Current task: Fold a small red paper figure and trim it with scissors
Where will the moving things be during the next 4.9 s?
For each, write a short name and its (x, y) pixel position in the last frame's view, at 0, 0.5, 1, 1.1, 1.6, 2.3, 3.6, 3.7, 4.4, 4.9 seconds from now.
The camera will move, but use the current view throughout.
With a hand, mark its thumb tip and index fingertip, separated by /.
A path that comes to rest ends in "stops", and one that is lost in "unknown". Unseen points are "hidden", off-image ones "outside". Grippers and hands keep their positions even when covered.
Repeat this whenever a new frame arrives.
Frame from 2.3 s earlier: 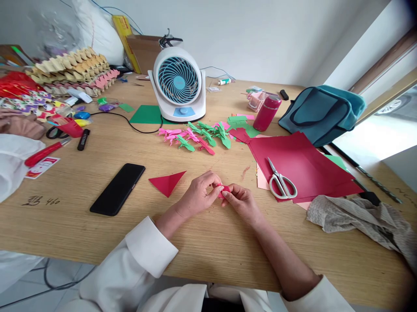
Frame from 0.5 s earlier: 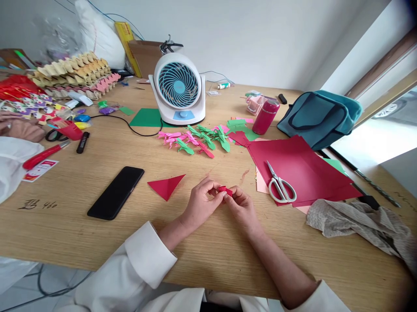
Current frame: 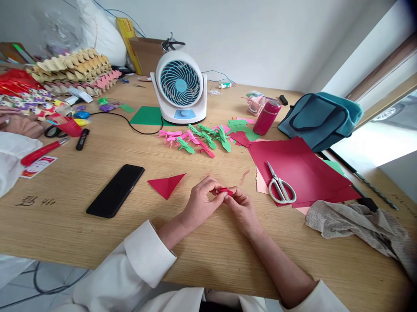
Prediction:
small folded red paper figure: (225, 191) (224, 191) (225, 192) (224, 192) (224, 192) (222, 193) (224, 193) (224, 193) (220, 195) (226, 208)
left hand: (222, 192)/(223, 194) (222, 191)/(222, 193) (222, 187)/(219, 195) (222, 187)/(220, 195) (222, 190)/(221, 194) (222, 185)/(223, 191) (227, 193)/(224, 194) (227, 193)/(223, 194) (224, 195)/(227, 192) (228, 211)/(228, 210)
right hand: (224, 195)/(225, 197) (222, 196)/(224, 199) (222, 196)/(224, 201) (223, 195)/(225, 201) (222, 195)/(225, 201) (222, 196)/(225, 202) (222, 195)/(225, 201) (221, 196)/(224, 201) (231, 189)/(229, 186) (234, 208)/(229, 207)

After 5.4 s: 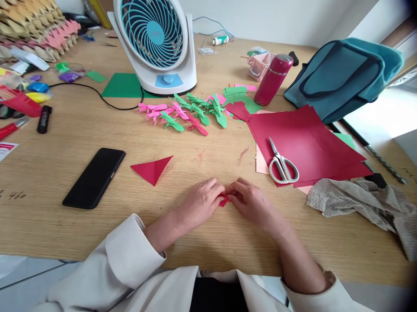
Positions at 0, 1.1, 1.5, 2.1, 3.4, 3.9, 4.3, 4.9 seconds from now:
left hand: (222, 197)/(222, 200) (220, 198)/(220, 201) (220, 200)/(221, 202) (221, 207)/(226, 202) (216, 215)/(228, 203) (215, 216)/(228, 203) (214, 215)/(229, 203) (223, 202)/(224, 204)
right hand: (231, 195)/(226, 198) (232, 196)/(229, 200) (234, 200)/(229, 203) (236, 204)/(229, 204) (243, 215)/(231, 207) (241, 216)/(229, 205) (245, 213)/(233, 203) (233, 203)/(230, 204)

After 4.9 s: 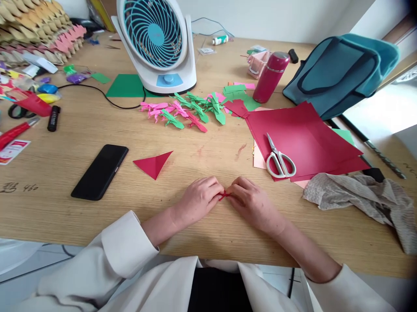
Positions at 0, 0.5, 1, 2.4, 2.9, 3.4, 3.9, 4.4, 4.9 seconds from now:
right hand: (230, 196)/(227, 197) (230, 195)/(226, 195) (231, 193)/(227, 194) (229, 193)/(230, 197) (233, 193)/(231, 195) (237, 202)/(223, 195) stops

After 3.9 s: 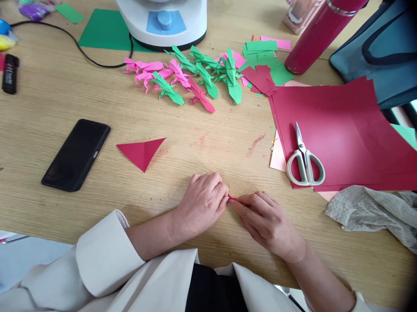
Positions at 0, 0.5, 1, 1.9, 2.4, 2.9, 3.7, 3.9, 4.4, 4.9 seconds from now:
right hand: (242, 214)/(228, 203) (242, 213)/(228, 201) (241, 212)/(226, 201) (242, 211)/(227, 202) (240, 214)/(227, 205) (242, 214)/(231, 208) (241, 206)/(232, 201) (238, 205)/(230, 201) (236, 199)/(231, 199) (230, 203)/(233, 193)

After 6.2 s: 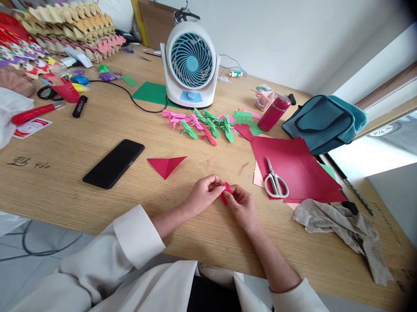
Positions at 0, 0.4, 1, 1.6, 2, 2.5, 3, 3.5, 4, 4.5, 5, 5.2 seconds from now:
left hand: (225, 188)/(224, 188) (226, 189)/(224, 192) (225, 191)/(219, 194) (227, 187)/(221, 195) (224, 193)/(227, 193) (221, 194)/(221, 196) (218, 196)/(219, 198) (218, 199)/(218, 202) (217, 199)/(217, 201) stops
right hand: (224, 191)/(224, 196) (223, 193)/(223, 195) (223, 194)/(223, 197) (227, 194)/(226, 199) (226, 195)/(226, 200) (230, 196)/(231, 194) (226, 200)/(221, 198) stops

